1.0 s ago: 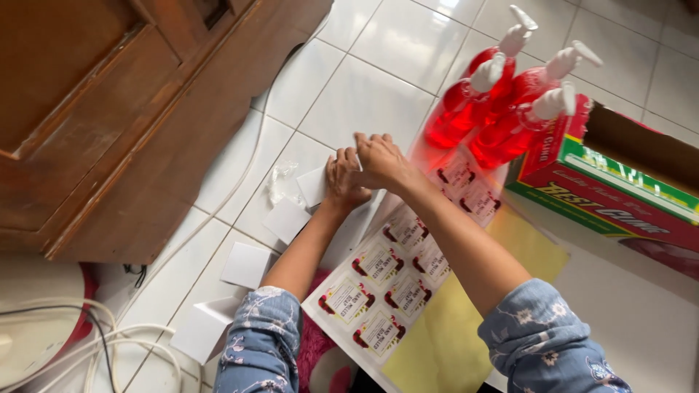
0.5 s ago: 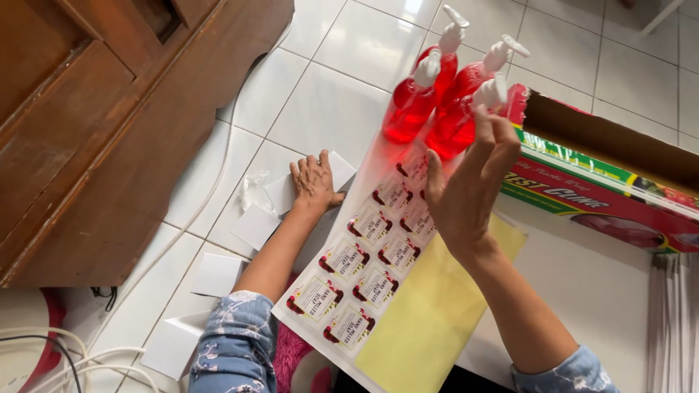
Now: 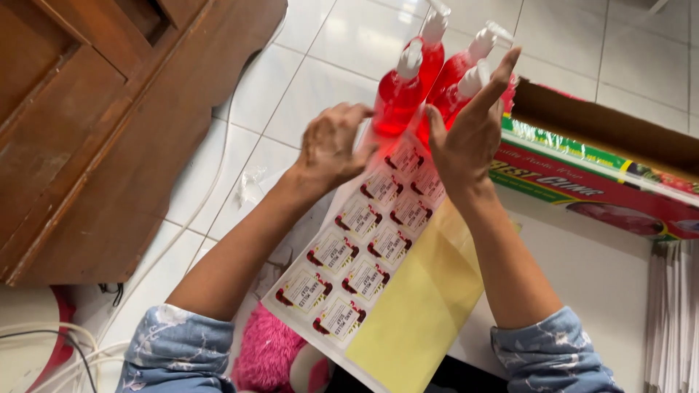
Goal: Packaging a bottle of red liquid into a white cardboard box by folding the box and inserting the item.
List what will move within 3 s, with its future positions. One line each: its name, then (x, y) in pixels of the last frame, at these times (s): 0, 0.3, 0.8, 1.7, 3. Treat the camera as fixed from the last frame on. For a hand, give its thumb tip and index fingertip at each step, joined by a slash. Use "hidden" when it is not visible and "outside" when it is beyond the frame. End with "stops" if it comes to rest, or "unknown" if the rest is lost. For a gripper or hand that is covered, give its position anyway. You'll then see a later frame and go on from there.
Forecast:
pump bottle of red liquid: (447, 107) (447, 107) (475, 110) (612, 273) (575, 263)
left hand: (370, 137)/(370, 111) (416, 161)/(424, 129) (437, 152)/(448, 131) (616, 381)/(617, 318) (585, 324)/(573, 271)
right hand: (433, 106)/(512, 55) (440, 101)/(512, 65) (469, 95)/(509, 82) (668, 281)/outside (588, 308)/(618, 266)

